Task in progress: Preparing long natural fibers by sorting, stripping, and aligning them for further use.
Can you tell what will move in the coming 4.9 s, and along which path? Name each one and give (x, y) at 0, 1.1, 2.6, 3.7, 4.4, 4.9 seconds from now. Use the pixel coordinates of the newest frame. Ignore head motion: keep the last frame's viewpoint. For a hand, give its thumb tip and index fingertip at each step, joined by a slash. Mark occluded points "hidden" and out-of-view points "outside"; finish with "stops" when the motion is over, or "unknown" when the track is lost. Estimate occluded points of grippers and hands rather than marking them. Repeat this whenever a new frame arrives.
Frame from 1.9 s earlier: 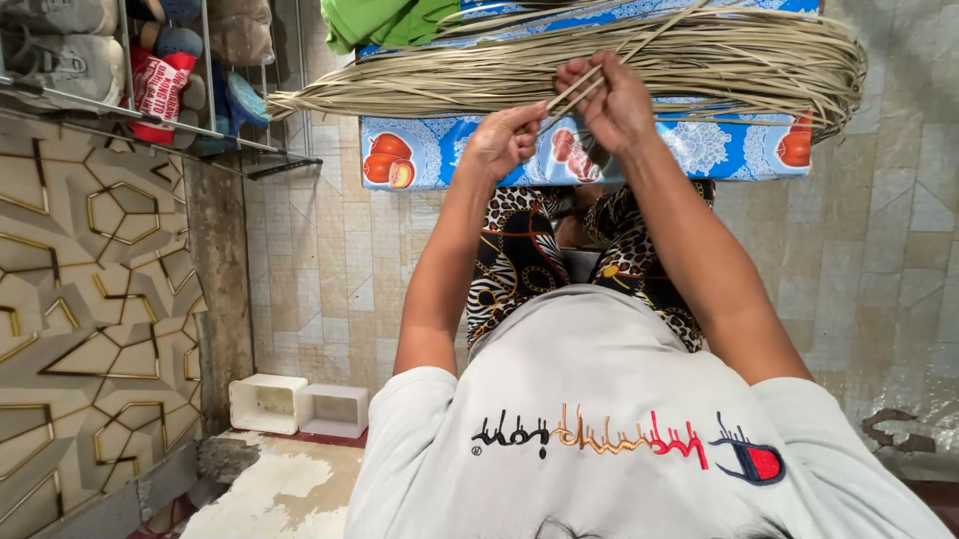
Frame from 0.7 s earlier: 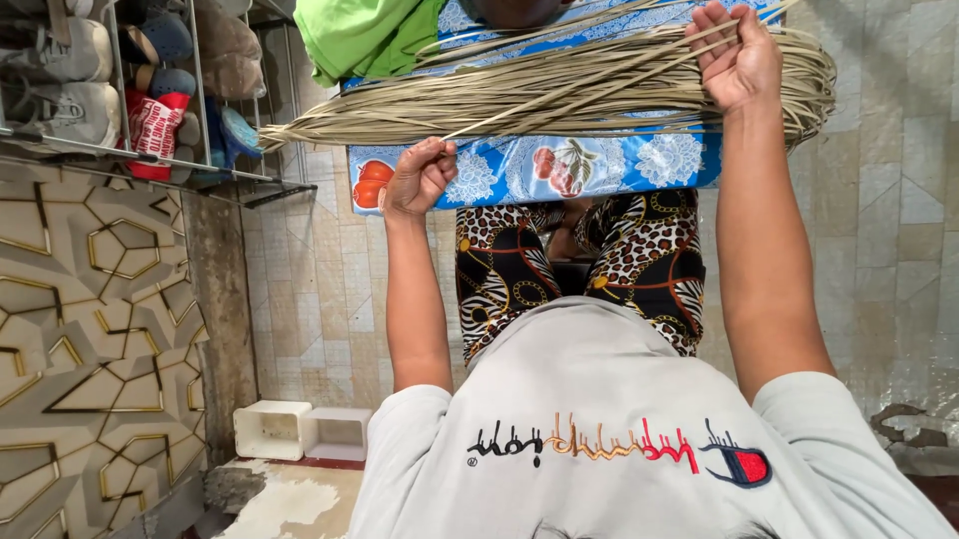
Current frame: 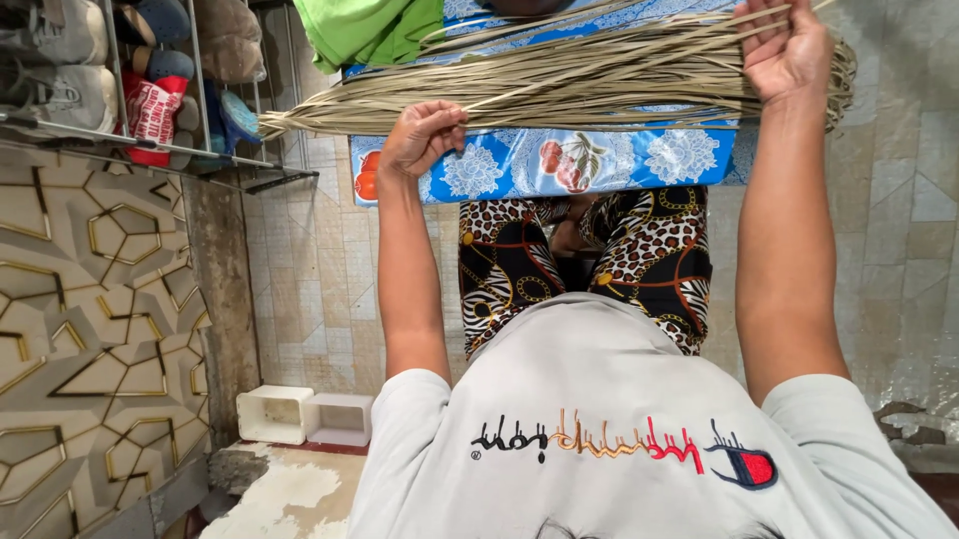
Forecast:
long dried fiber strip: (637, 57) (658, 69) (539, 22) hidden hidden hidden
left hand: (461, 113)/(467, 117) (498, 108)/(492, 88) (437, 8)/(430, 5) (562, 86)/(570, 87) (582, 88)/(587, 96) (576, 98)/(579, 109)
right hand: outside (518, 99)/(513, 110) (616, 80)/(618, 79) (589, 83)/(597, 85) (595, 93)/(600, 95) (578, 89)/(581, 92)

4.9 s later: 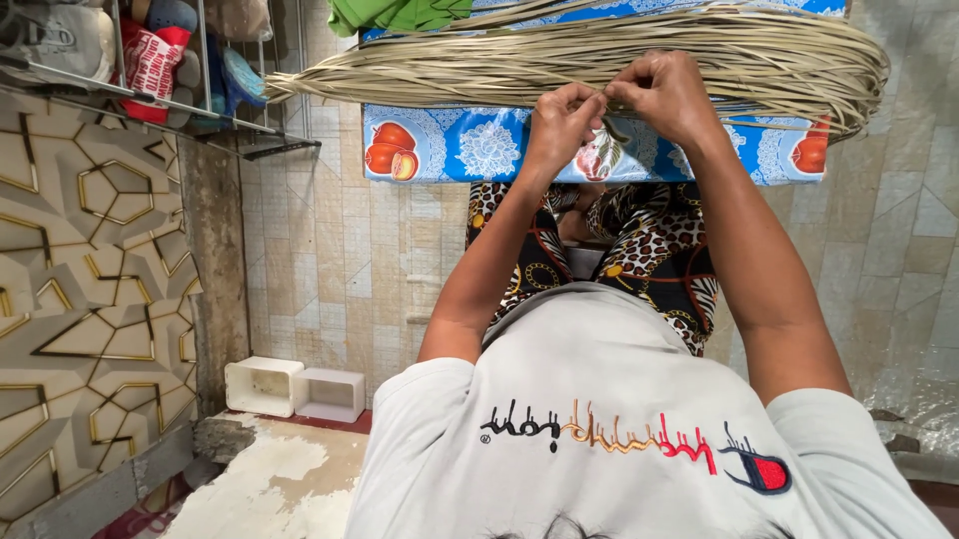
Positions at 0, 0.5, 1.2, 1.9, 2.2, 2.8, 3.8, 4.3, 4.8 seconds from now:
long dried fiber strip: hidden hidden hidden hidden hidden hidden (648, 92) (650, 84) (638, 75)
left hand: (604, 97)/(606, 108) (468, 75)/(471, 83) (489, 151)/(486, 164) (584, 215)/(588, 216) (601, 103)/(613, 82) (615, 85)/(615, 86) (594, 87)/(599, 95) (544, 61)/(550, 64) (441, 60)/(446, 57)
right hand: (606, 87)/(609, 90) (619, 77)/(617, 86) (617, 70)/(616, 73) (625, 72)/(621, 79) (618, 80)/(615, 84) (629, 81)/(632, 93) (647, 98)/(643, 99) (686, 87)/(678, 94) (854, 54)/(849, 72)

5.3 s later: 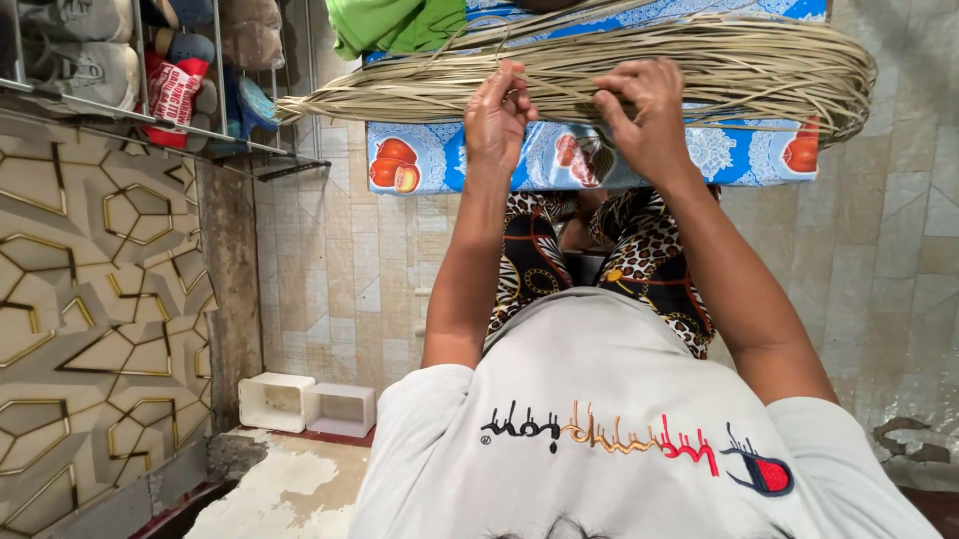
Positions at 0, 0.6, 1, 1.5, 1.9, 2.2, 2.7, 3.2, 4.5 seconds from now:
long dried fiber strip: (629, 99) (608, 140) (634, 165) (614, 138) (638, 127) (607, 101) (579, 92) (618, 113) (647, 133)
left hand: (510, 68)/(519, 69) (576, 101)/(576, 97) (576, 120)/(577, 124) (580, 112)/(582, 111) (581, 101)/(586, 100) (535, 79)/(544, 76) (376, 70)/(375, 65) (590, 96)/(592, 94) (616, 124)/(616, 133)
right hand: (598, 95)/(597, 82) (578, 109)/(575, 108) (644, 43)/(637, 46) (608, 127)/(607, 111) (599, 108)/(584, 112) (647, 102)/(631, 102) (919, 17)/(900, 17) (615, 112)/(602, 121) (644, 88)/(650, 88)

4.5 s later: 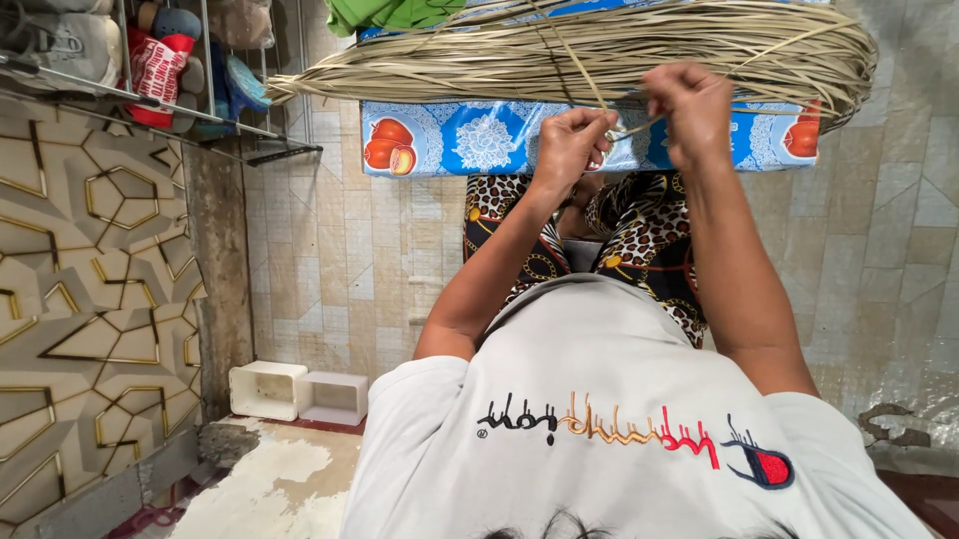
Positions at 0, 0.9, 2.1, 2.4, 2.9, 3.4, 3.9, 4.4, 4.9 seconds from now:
long dried fiber strip: (647, 124) (647, 107) (637, 120) (657, 115) (728, 119) (675, 104) (674, 117) (688, 104) (643, 123)
left hand: (616, 115)/(615, 124) (609, 105)/(615, 101) (572, 92)/(578, 90) (602, 100)/(609, 97) (574, 179)/(571, 186) (602, 146)/(606, 149) (572, 192)/(572, 203) (577, 170)/(585, 186) (581, 196)/(589, 190)
right hand: (645, 78)/(651, 79) (612, 109)/(616, 112) (625, 131)/(626, 118) (660, 124)/(604, 145) (856, 15)/(866, 5) (620, 129)/(594, 125) outside (647, 105)/(632, 111) (671, 49)/(654, 55)

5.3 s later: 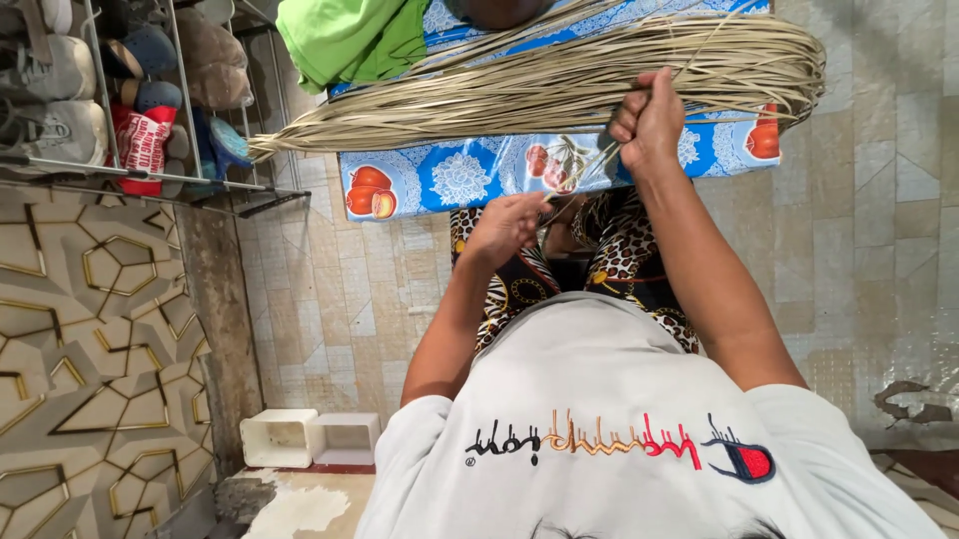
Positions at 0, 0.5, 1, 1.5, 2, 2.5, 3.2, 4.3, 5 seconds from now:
long dried fiber strip: (614, 147) (626, 143) (636, 145) (627, 142) (641, 137) (640, 124) (640, 109) (614, 66) (600, 0)
left hand: (543, 196)/(551, 210) (518, 228)/(524, 230) (482, 221)/(492, 226) (497, 235)/(504, 242) (493, 230)/(500, 229) (538, 167)/(541, 166) (532, 150)/(540, 141) (488, 107)/(485, 123) (411, 46)/(408, 63)
right hand: (666, 67)/(642, 82) (711, 39)/(693, 45) (693, 53)/(686, 60) (705, 41)/(702, 46) (730, 37)/(737, 37) (676, 105)/(693, 91) (555, 140)/(549, 142) (567, 78)/(562, 79) outside

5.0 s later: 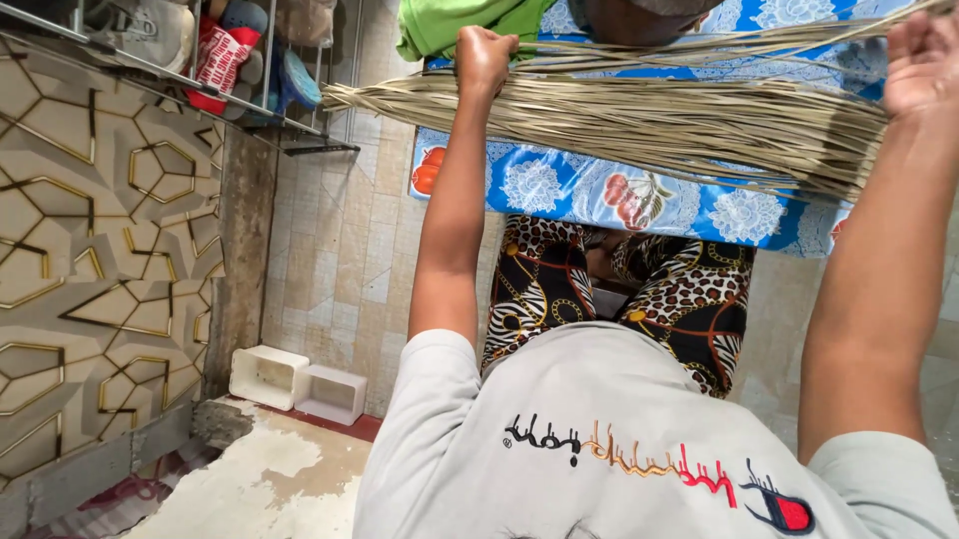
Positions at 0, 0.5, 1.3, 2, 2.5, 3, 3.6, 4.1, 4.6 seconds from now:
long dried fiber strip: (719, 46) (692, 55) hidden hidden hidden hidden hidden hidden hidden
long dried fiber strip: hidden hidden hidden hidden (742, 163) (759, 160) (696, 158) (511, 114) (732, 188)
left hand: (517, 41)/(511, 57) (503, 41)/(502, 39) (638, 137)/(639, 134) (651, 139)/(652, 144) (603, 110)/(604, 116) (674, 172)/(660, 182) (567, 108)/(576, 99) (489, 96)/(500, 91) (655, 206)/(653, 210)
right hand: (945, 13)/(942, 13) (671, 114)/(671, 118) (663, 132)/(672, 134) (681, 148)/(688, 161) (777, 174)/(785, 174) (760, 191)/(763, 187) (805, 181)/(792, 180) (937, 163)/outside (694, 162)/(681, 178)

